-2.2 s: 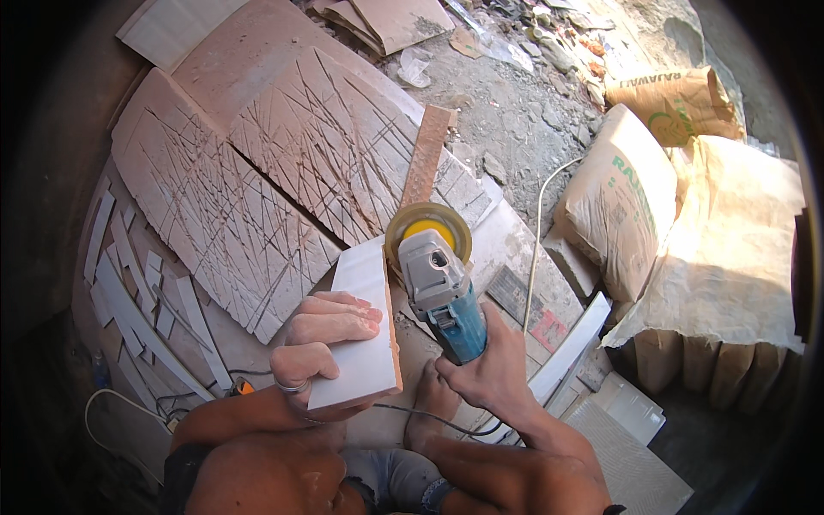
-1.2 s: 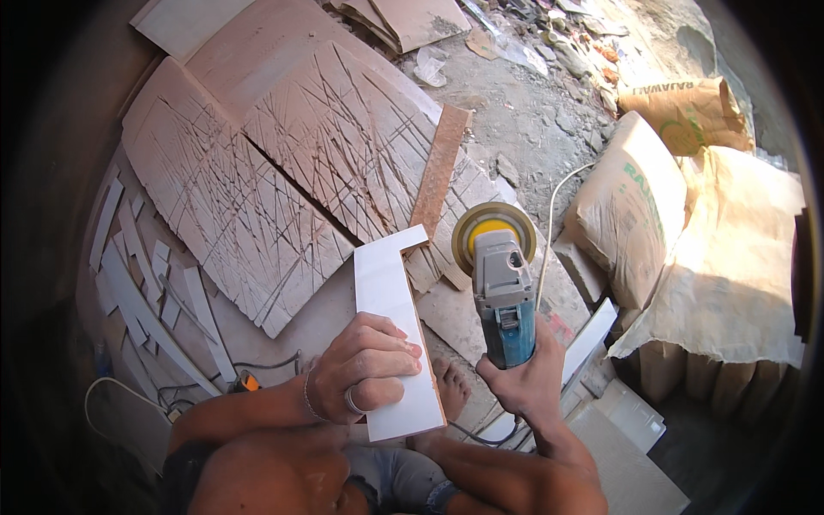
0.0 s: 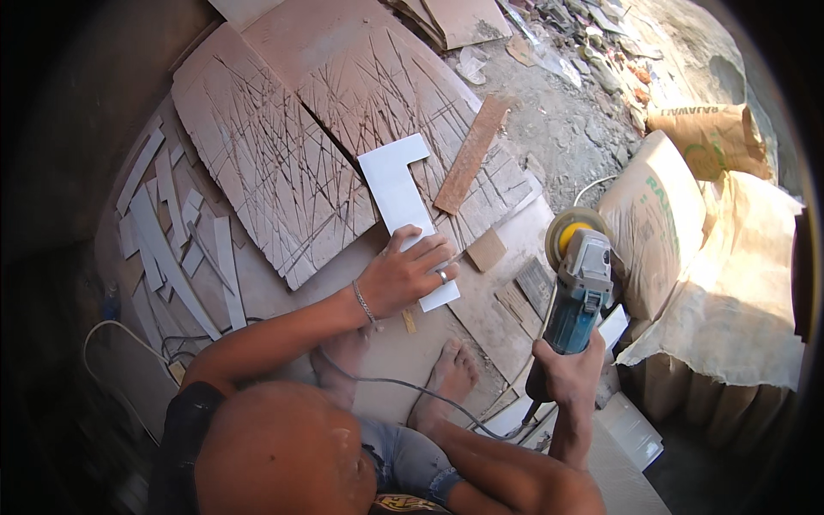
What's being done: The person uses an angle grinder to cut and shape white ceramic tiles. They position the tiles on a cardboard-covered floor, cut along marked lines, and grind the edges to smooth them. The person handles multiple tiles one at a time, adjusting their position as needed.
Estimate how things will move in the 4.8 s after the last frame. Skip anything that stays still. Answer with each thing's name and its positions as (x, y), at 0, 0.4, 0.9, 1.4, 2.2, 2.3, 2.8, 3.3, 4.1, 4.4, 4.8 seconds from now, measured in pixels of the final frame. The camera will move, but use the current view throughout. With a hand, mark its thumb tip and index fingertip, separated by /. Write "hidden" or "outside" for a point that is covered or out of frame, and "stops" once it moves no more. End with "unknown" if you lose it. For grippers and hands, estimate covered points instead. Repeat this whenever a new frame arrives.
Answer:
blue and grey angle grinder: (581, 286) (578, 288) (574, 289) (567, 284) (588, 291) (583, 284) (559, 285) (501, 285) (488, 281) (495, 279) (488, 279)
white L-shaped ceramic tile: (406, 219) (410, 226) (402, 227) (400, 226) (419, 216) (423, 211) (469, 220) (475, 224) (478, 221) stops
left hand: (434, 279)/(449, 270) (401, 255)/(422, 204) (387, 196)/(389, 130) (404, 166)/(386, 139) (336, 204)/(331, 204) (355, 213)/(349, 214) (406, 240)/(414, 237) (398, 244)/(414, 242) (397, 244)/(414, 240) (393, 245)/(411, 238) (392, 245)/(408, 236)
right hand: (542, 343)/(558, 334) (540, 346)/(557, 335) (540, 348)/(558, 331) (536, 345)/(554, 327) (543, 350)/(560, 334) (545, 347)/(564, 334) (530, 354)/(550, 327) (484, 350)/(517, 329) (479, 347)/(507, 320) (482, 346)/(505, 315) (482, 347)/(503, 310)

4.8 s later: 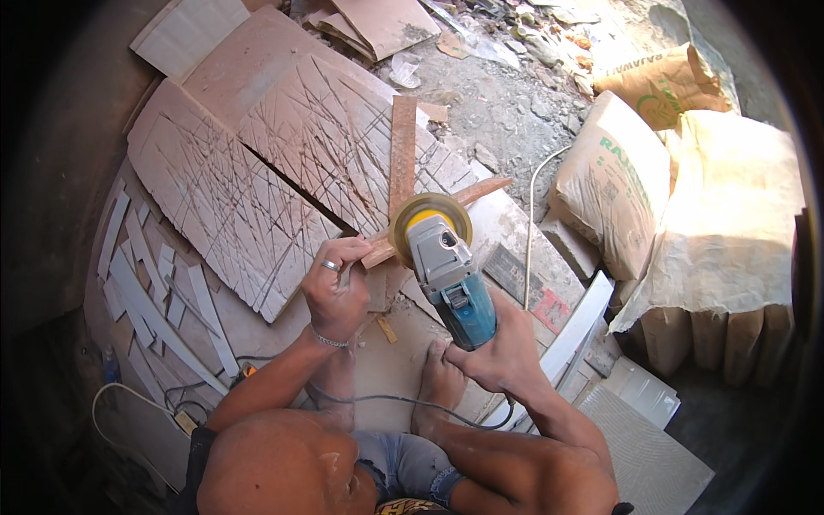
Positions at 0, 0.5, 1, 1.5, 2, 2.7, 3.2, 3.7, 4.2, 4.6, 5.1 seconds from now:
blue and grey angle grinder: (449, 276) (460, 269) (455, 270) (485, 255) (507, 245) (537, 228) (565, 219) (470, 251) (437, 261) (434, 260) (451, 254)
right hand: (457, 343)/(472, 302) (459, 340)/(477, 302) (458, 339)/(472, 299) (477, 327)/(492, 299) (493, 318)/(509, 292) (516, 295)/(533, 282) (541, 284)/(555, 273) (472, 332)/(486, 299) (447, 337)/(467, 301) (448, 335)/(466, 299) (456, 330)/(477, 300)

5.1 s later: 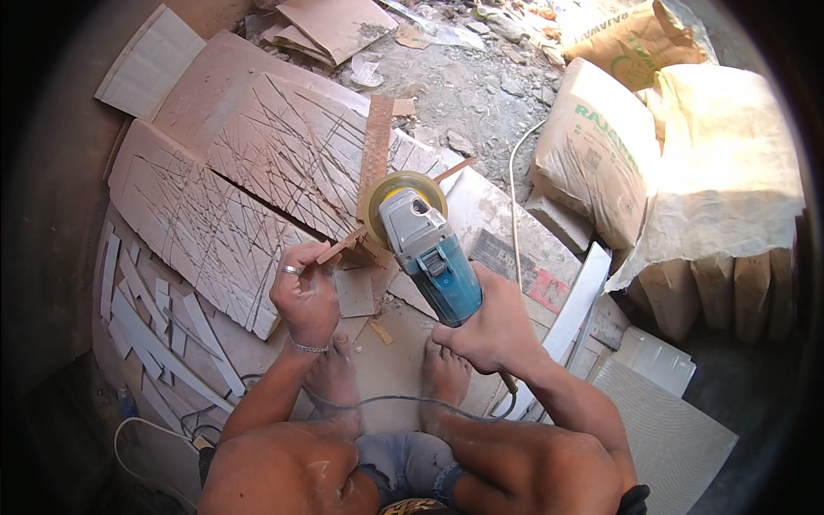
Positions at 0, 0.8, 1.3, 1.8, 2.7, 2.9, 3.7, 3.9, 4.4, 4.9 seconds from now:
blue and grey angle grinder: (426, 248) (515, 201) (551, 214) (553, 233) (553, 240) (555, 236) (550, 239) (550, 238) (564, 234) (526, 246)
white L-shaped ceramic tile: (395, 210) (389, 212) (377, 206) (415, 221) (395, 231) (383, 257) (376, 255) (378, 255) (384, 288) (374, 347)
left hand: (330, 254)/(326, 250) (332, 254)/(326, 251) (319, 230)/(310, 221) (380, 245)/(380, 233) (355, 272)/(343, 262) (324, 266)/(318, 255) (298, 237)/(298, 234) (307, 230)/(306, 229) (294, 232)/(315, 239) (334, 236)/(345, 251)
right hand: (441, 325)/(461, 292) (503, 268)/(519, 252) (532, 272)/(541, 265) (533, 286)/(540, 279) (534, 295)/(541, 290) (534, 296)/(541, 289) (531, 298)/(541, 293) (531, 299)/(541, 291) (542, 296)/(550, 287) (515, 327)/(526, 301)

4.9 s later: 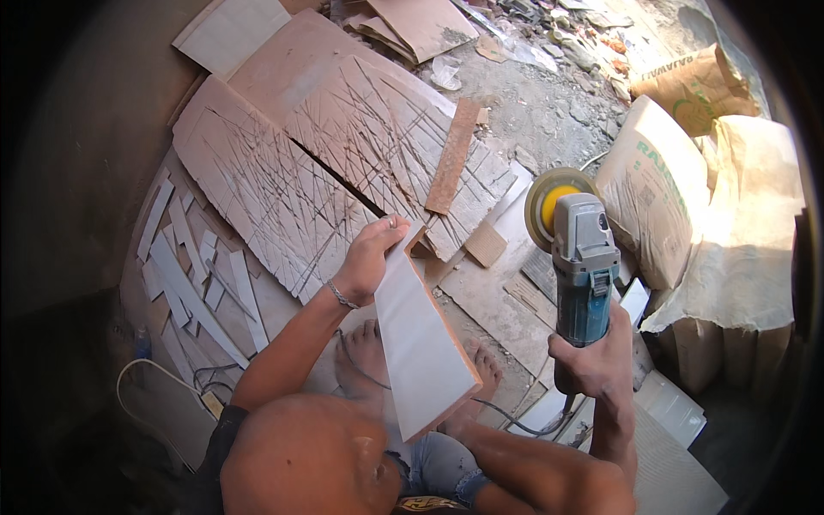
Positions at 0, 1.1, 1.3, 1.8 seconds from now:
blue and grey angle grinder: (582, 263) (511, 288) (511, 289) (521, 286)
white L-shaped ceramic tile: (418, 335) (466, 353) stops
left hand: (402, 221)/(410, 237) (432, 241)/(435, 248) stops
right hand: (559, 338)/(572, 316) (505, 361)/(522, 321) (504, 363)/(523, 323) (510, 361)/(525, 320)

